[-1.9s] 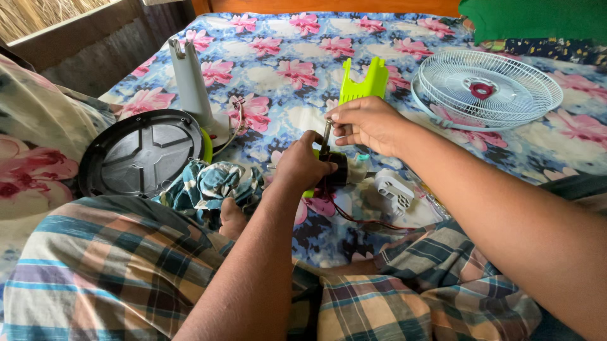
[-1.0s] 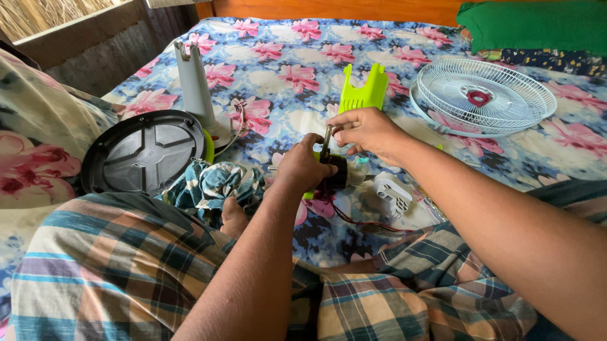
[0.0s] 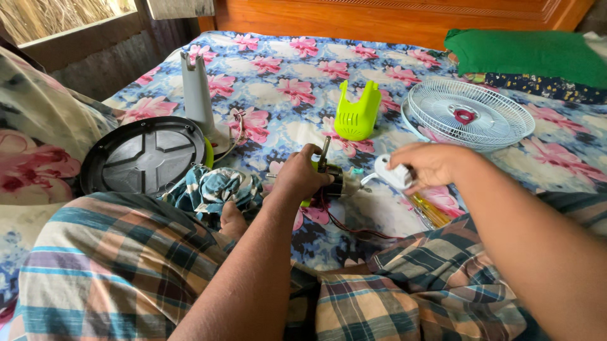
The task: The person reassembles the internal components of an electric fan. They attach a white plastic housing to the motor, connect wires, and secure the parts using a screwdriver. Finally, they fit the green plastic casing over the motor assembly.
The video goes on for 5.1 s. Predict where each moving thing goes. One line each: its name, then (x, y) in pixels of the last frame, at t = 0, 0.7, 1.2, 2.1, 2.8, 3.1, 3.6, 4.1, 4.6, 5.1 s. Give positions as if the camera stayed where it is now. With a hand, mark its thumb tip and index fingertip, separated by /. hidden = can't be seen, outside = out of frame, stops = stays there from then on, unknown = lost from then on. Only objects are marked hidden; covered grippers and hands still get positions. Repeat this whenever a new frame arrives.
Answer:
white plastic housing: (394, 173) (409, 108) (403, 121) (400, 105) (364, 117) (351, 122) (340, 147) stops
left hand: (330, 182)/(317, 152) (332, 183)/(318, 151) (332, 183)/(318, 152) (332, 184)/(318, 153) (332, 184)/(317, 153) (333, 184)/(318, 153) (334, 184)/(314, 154) (333, 178)/(310, 149) (338, 164)/(321, 143) (336, 163)/(320, 142)
right hand: (388, 167)/(385, 169) (420, 99)/(416, 91) (410, 111)/(392, 110) (418, 97)/(394, 99) (379, 107)/(364, 110) (365, 116)/(356, 118) (347, 144)/(342, 141) (347, 147)/(344, 145) (347, 147)/(349, 144) (362, 168)/(355, 157)

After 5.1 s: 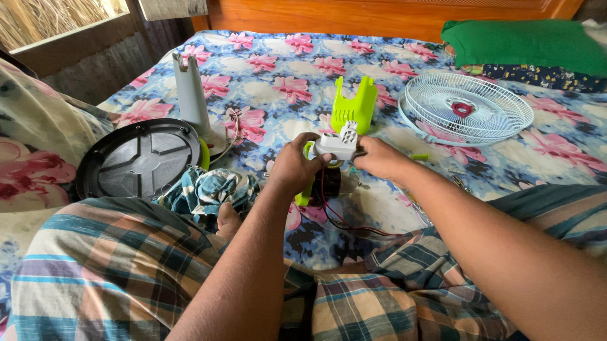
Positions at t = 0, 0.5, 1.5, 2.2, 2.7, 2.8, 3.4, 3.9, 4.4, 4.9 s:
white plastic housing: (337, 145) (336, 144) (337, 143) (338, 142) (339, 142) (339, 143) (339, 146) (337, 142) (340, 146) (346, 164)
left hand: (330, 160)/(314, 139) (330, 158)/(315, 137) (329, 158)/(314, 138) (333, 156)/(314, 138) (327, 149)/(323, 134) (328, 149)/(323, 135) (329, 149)/(322, 138) (332, 149)/(320, 136) (330, 147)/(321, 136) (316, 138)/(301, 135)
right hand: (357, 165)/(350, 154) (351, 179)/(349, 166) (361, 177)/(359, 175) (407, 166)/(407, 168) (363, 182)/(359, 178) (360, 186)/(356, 171) (364, 167)/(366, 166) (362, 135)/(361, 133) (361, 135)/(358, 134) (373, 152)/(369, 157)

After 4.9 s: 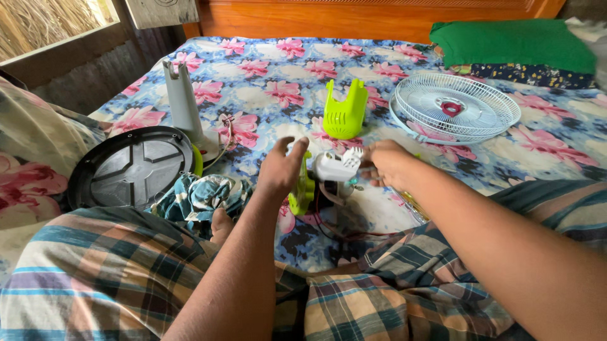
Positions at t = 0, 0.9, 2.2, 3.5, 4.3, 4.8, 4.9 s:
black fan motor with green plate: (317, 190) (311, 189) (308, 194) (329, 186) stops
white plastic housing: (337, 166) (313, 143) (290, 152) (304, 148) stops
left hand: (305, 141)/(291, 139) (297, 155)/(291, 171) (308, 153)/(303, 154) (318, 149)/(300, 140) (320, 151)/(299, 141) stops
right hand: (363, 153)/(359, 158) (356, 125)/(344, 126) (331, 153)/(336, 156) (328, 143)/(327, 139) (326, 143)/(327, 143) (325, 148)/(327, 145) (324, 148)/(325, 143)

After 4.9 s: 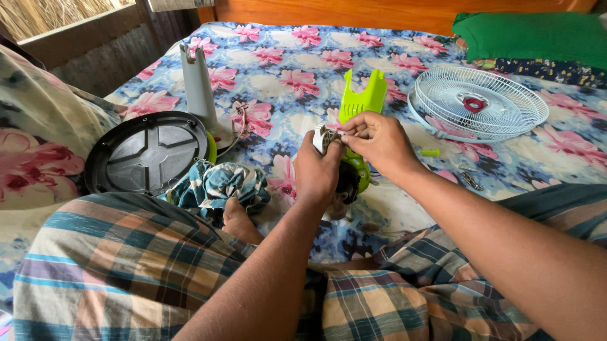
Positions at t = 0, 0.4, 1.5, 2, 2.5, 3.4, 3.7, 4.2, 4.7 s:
white plastic housing: (324, 139) (326, 138) (327, 137) (326, 139) (329, 134) (336, 135) stops
left hand: (339, 142)/(315, 131) (337, 142)/(314, 131) (340, 140)/(324, 134) (338, 147)/(319, 133) (339, 140)/(320, 128) (346, 140)/(331, 126) (347, 141)/(332, 130) stops

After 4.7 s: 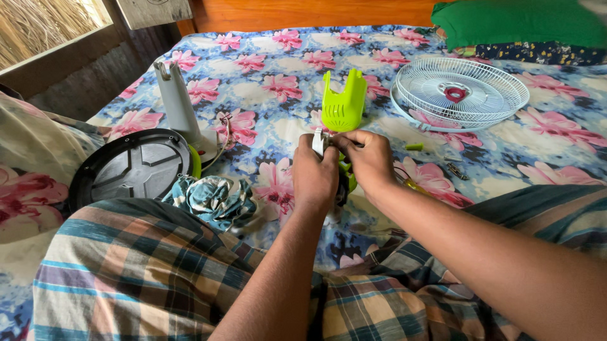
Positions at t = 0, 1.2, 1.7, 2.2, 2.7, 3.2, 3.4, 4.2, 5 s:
right hand: (337, 140)/(333, 137) (344, 134)/(339, 133) (342, 138)/(337, 135) (337, 140)/(335, 138) (339, 140)/(335, 139) (337, 140)/(335, 139) (336, 139)/(334, 139) (340, 139)/(342, 138) (384, 155)/(388, 164)

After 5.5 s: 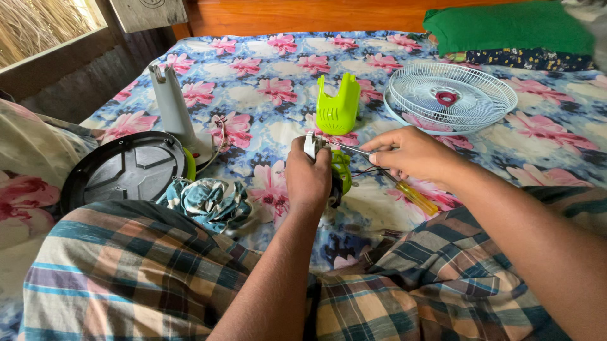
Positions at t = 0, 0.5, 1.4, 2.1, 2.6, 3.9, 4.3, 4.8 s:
left hand: (325, 149)/(309, 138) (327, 148)/(315, 139) (329, 150)/(317, 139) (327, 151)/(317, 143) (329, 149)/(319, 140) (331, 151)/(322, 143) stops
right hand: (372, 160)/(361, 152) (373, 158)/(361, 144) (369, 159)/(370, 157) (366, 165)/(363, 166) (365, 163)/(363, 158) (366, 156)/(362, 169) stops

